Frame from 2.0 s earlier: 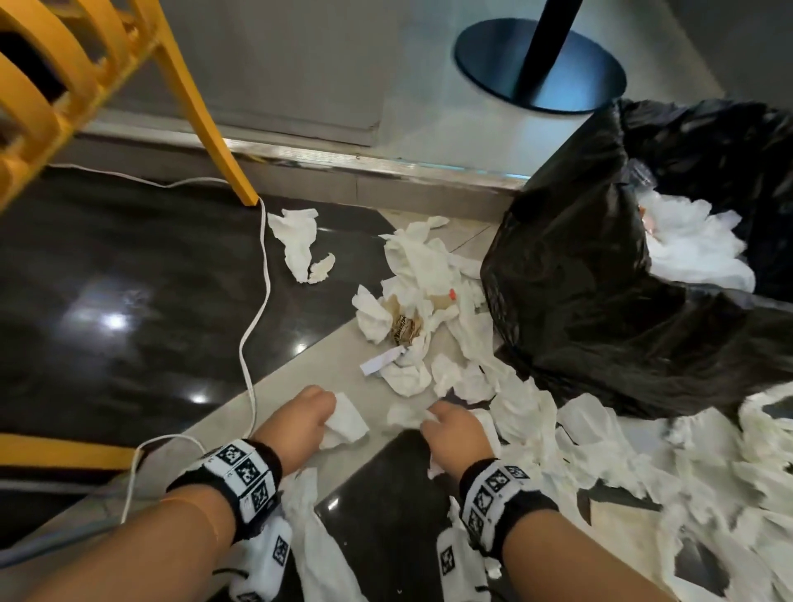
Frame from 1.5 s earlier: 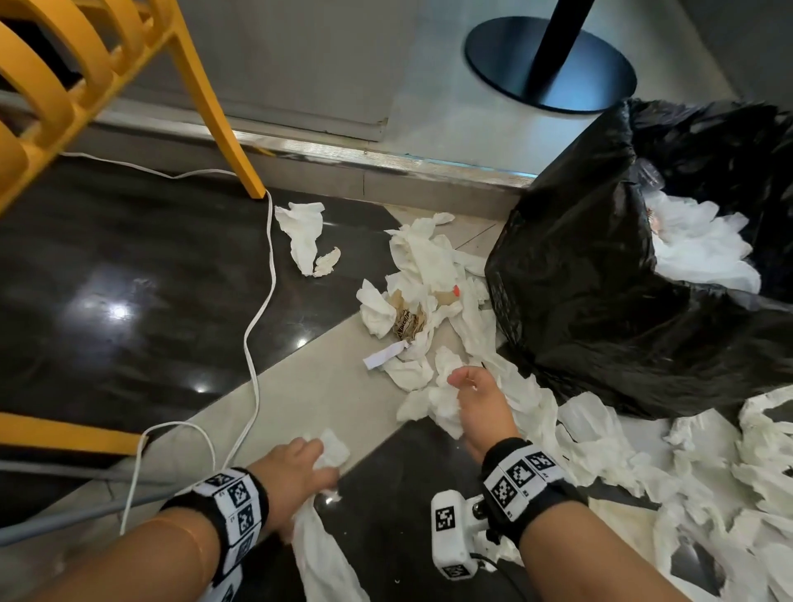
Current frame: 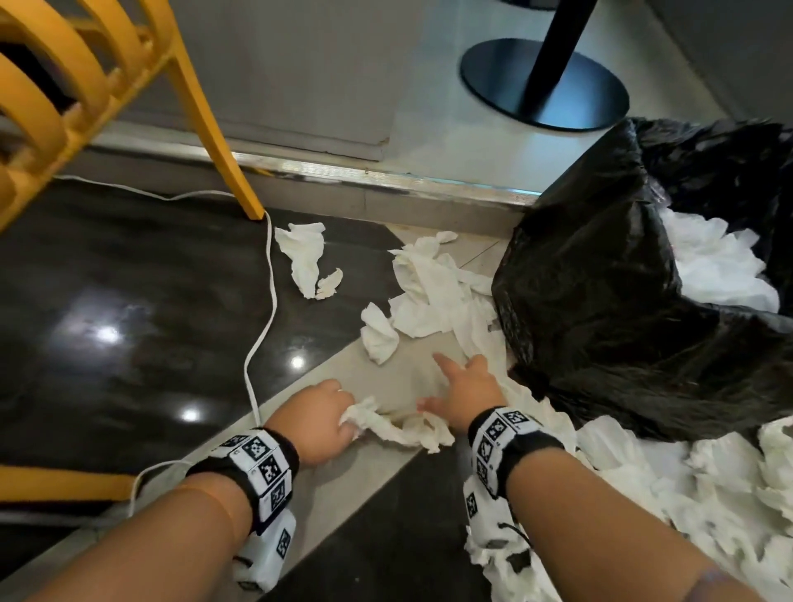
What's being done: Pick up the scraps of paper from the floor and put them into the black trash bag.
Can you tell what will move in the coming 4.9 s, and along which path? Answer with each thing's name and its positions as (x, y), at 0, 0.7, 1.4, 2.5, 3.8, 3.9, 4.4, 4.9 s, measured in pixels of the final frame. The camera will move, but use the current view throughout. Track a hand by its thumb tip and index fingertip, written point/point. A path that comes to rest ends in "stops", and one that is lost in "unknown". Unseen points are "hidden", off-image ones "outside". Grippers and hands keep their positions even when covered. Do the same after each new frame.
long white tissue strip: (390, 425) (407, 404) (410, 276) hidden hidden hidden hidden hidden
brown paper scrap: hidden (392, 389) (426, 281) (692, 272) hidden hidden hidden hidden
torn white tissue piece: (304, 257) (304, 257) (304, 257) (315, 243) hidden hidden hidden hidden
large crumpled white tissue: (428, 292) (428, 292) (428, 292) (428, 292) (420, 290) (401, 294) (421, 309) (376, 303)
left hand: (357, 422)/(346, 420) (374, 386)/(381, 371) (404, 286)/(411, 288) (342, 265)/(334, 256) (396, 336)/(410, 322) (406, 332)/(397, 327) (411, 304)/(409, 294) (369, 300)/(370, 299)
right hand: (419, 399)/(437, 358) (471, 391)/(488, 404) (500, 286)/(493, 310) (730, 136)/(764, 119) (465, 358)/(468, 360) (467, 336)/(474, 360) (450, 337)/(456, 339) (482, 333)/(473, 311)

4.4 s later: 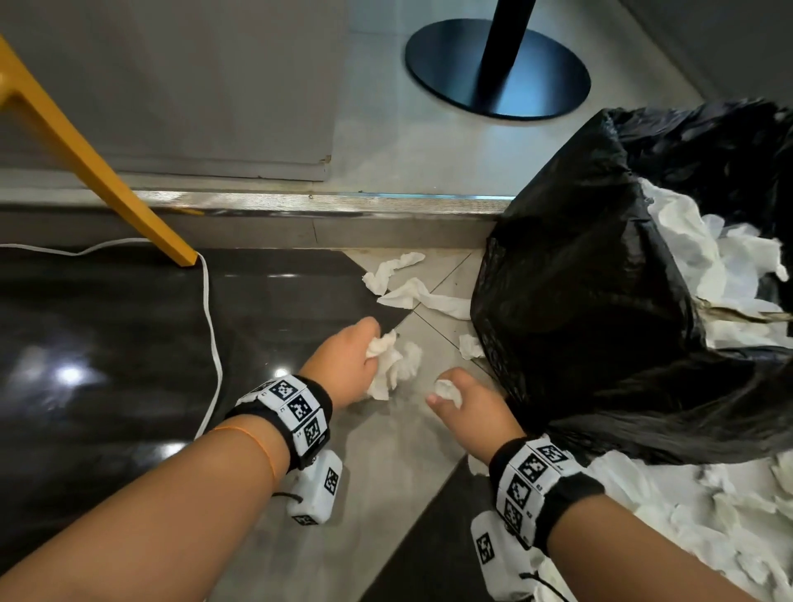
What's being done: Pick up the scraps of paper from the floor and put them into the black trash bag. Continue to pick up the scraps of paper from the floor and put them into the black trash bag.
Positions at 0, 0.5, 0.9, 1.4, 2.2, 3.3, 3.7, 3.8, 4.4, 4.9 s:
large crumpled white tissue: (392, 364) (335, 371) (348, 363) (335, 414) hidden outside hidden hidden hidden hidden
short white tissue strip: (425, 298) (425, 298) (425, 298) (393, 290) hidden hidden hidden hidden hidden hidden
bunch of white tissue strips: hidden hidden hidden hidden hidden (556, 580) (556, 580) (556, 580) (565, 556) outside
crumpled white tissue bunch: hidden hidden hidden hidden hidden (644, 510) (644, 510) (644, 510) (644, 510) (612, 494)
left hand: (380, 357)/(376, 345) (328, 362)/(328, 367) (339, 376)/(340, 371) (335, 412)/(327, 403) (382, 303)/(397, 281) outside/(770, 260) outside outside outside outside
right hand: (430, 392)/(437, 390) (465, 371)/(453, 344) (424, 348)/(436, 349) (446, 329)/(407, 289) (434, 468)/(420, 445) outside outside outside outside (666, 572)/(608, 538)

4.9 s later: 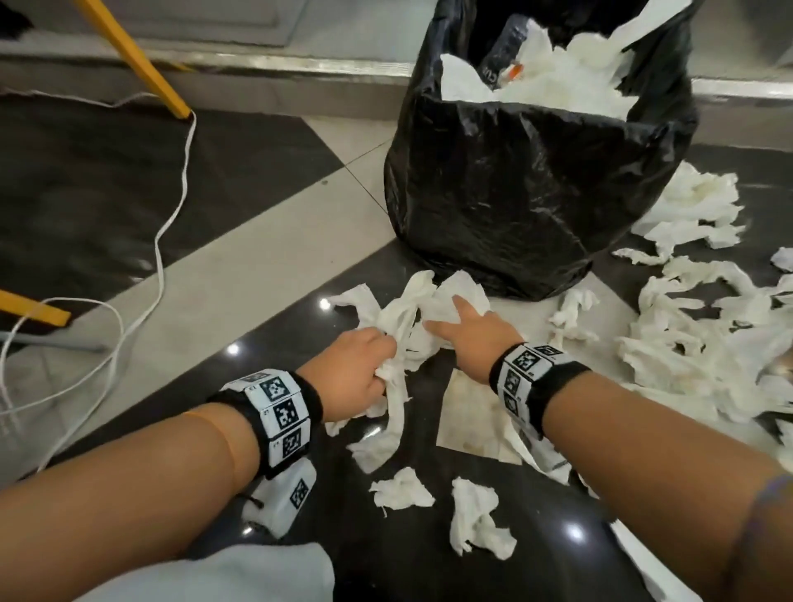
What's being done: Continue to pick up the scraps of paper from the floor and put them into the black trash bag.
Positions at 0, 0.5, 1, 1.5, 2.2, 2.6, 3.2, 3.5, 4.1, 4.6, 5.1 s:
bunch of white tissue strips: (390, 348) (393, 360) (384, 371) (359, 354) (392, 329) (361, 358) outside (581, 64) hidden hidden hidden
crumpled white tissue bunch: (452, 304) (493, 327) (477, 333) (442, 352) (486, 364) (501, 349) (530, 318) (628, 201) hidden hidden hidden
left hand: (381, 373)/(383, 365) (385, 356)/(384, 366) (384, 361)/(387, 362) (364, 375)/(368, 377) (392, 360)/(393, 348) (364, 319)/(359, 331) outside (556, 89)/(494, 92) (442, 259)/(452, 215) (496, 401)/(506, 375) (440, 541)/(457, 474)
right hand: (461, 349)/(425, 322) (472, 302)/(504, 306) (443, 338)/(451, 332) (448, 381)/(439, 376) (446, 375)/(481, 382) (400, 504)/(388, 479) (574, 334)/(524, 308) (685, 217)/(642, 155) (716, 68)/outside (687, 414)/(652, 397) (648, 450)/(601, 426)

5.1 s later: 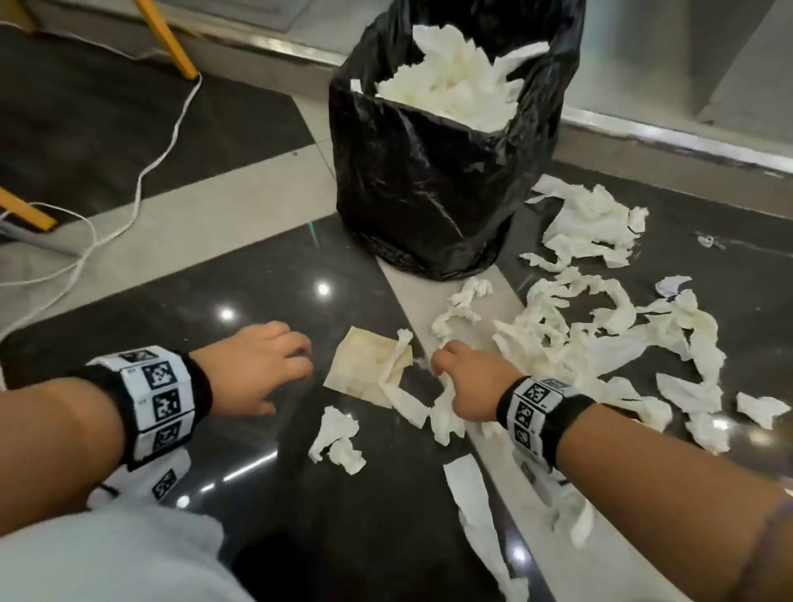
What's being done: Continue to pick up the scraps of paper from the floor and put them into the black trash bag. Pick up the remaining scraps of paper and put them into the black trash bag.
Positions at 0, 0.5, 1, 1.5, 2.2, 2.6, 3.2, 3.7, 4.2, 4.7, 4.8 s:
square beige napkin: (365, 366) (365, 366) (381, 392) (386, 385) (357, 445) (369, 404) (388, 343) (401, 311) (432, 295) (465, 278) (445, 263)
crumpled white tissue scrap: (337, 441) (337, 441) (337, 441) (337, 441) (337, 441) (387, 498) hidden hidden hidden hidden hidden
long flat white paper strip: (481, 524) (481, 524) (481, 524) (481, 524) (494, 545) (483, 399) hidden hidden hidden (588, 183) outside
left hand: (271, 416)/(302, 376) (376, 421)/(418, 431) (390, 388)/(371, 377) (356, 395)/(364, 393) (341, 435)/(353, 427) (357, 483)/(393, 503) (365, 328)/(377, 328) (401, 285)/(417, 290) (449, 329)/(484, 301) (465, 270)/(464, 279) (443, 255)/(445, 266)
right hand: (466, 395)/(441, 374) (480, 426)/(456, 391) (437, 426)/(428, 379) (440, 352)/(445, 369) (474, 529)/(444, 477) (476, 405)/(470, 380) (528, 317)/(519, 319) (549, 337)/(552, 331) (518, 334)/(560, 337) (595, 172)/(616, 157) (641, 24)/outside

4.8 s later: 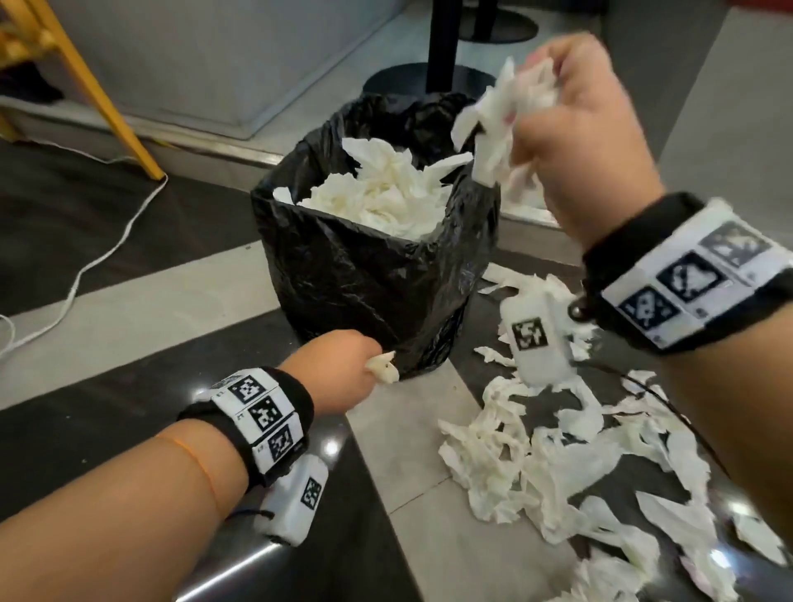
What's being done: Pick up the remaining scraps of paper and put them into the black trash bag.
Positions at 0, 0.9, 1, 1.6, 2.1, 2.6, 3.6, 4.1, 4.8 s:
large white tissue wad: (603, 580) (603, 580) (603, 580) outside (568, 583) hidden hidden hidden hidden
tangled white tissue strips: (492, 459) (492, 459) (492, 459) (492, 459) (492, 459) (499, 460) (488, 475) (493, 479) (492, 468)
wide white tissue strip: hidden (568, 473) (568, 473) (568, 473) (568, 473) (555, 496) (577, 473) (551, 477) (572, 427)
left hand: (366, 367)/(367, 380) (413, 176)/(370, 116) (411, 201)/(383, 144) outside (507, 531)/(523, 524) (482, 518)/(494, 502) (467, 531)/(481, 525) (489, 562)/(530, 519) (501, 523)/(510, 495)
right hand: (519, 149)/(521, 93) (571, 286)/(549, 250) (581, 318)/(560, 283) (682, 589)/(649, 560) (672, 601)/(647, 546) (573, 571)/(574, 567) (598, 481)/(620, 492) (571, 502)/(557, 478) (556, 457)/(571, 443)

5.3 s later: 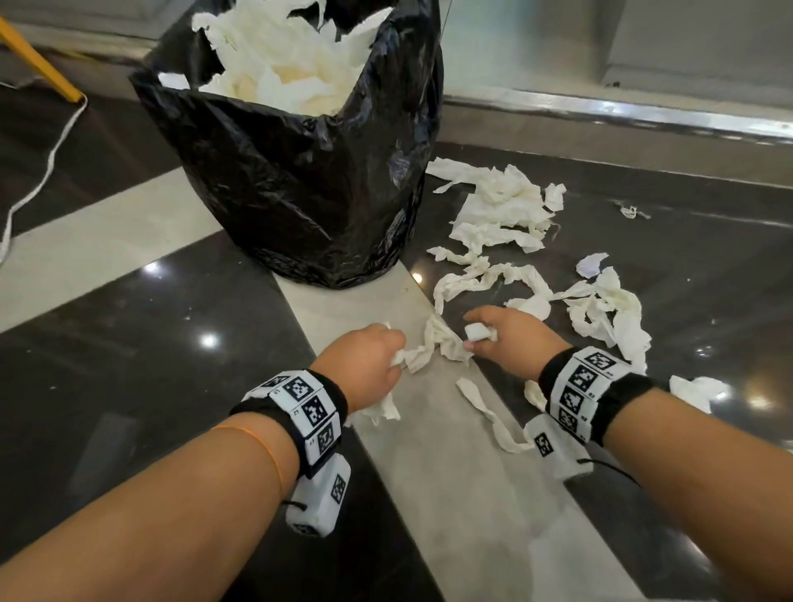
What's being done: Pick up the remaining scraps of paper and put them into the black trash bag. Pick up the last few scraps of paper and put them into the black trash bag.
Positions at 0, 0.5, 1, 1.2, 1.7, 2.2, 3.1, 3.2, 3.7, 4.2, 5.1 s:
tangled white tissue strips: (415, 354) (367, 350) (381, 367) (387, 365) outside (322, 77) hidden hidden hidden hidden hidden
wide white tissue strip: (480, 333) (411, 348) (531, 368) (509, 381) (497, 352) (612, 383) hidden hidden hidden hidden hidden
knotted white tissue strips: (610, 314) (610, 314) (610, 314) (610, 314) (610, 314) (610, 314) (610, 314) (610, 314) (610, 314) (590, 298) (614, 281)
left hand: (399, 357)/(393, 352) (348, 358)/(359, 341) (367, 396)/(388, 376) (378, 375)/(387, 368) outside (287, 88)/(329, 84) outside outside (486, 223)/(500, 221) (476, 311)/(481, 309) (575, 373)/(590, 349)
right hand: (467, 343)/(465, 317) (426, 354)/(417, 351) (490, 392)/(525, 355) (483, 436)/(487, 393) (506, 353)/(499, 359) (582, 394)/(584, 386) outside (468, 46)/(481, 8) (637, 405)/(622, 351) (621, 280)/(616, 292) (630, 258)/(642, 276)

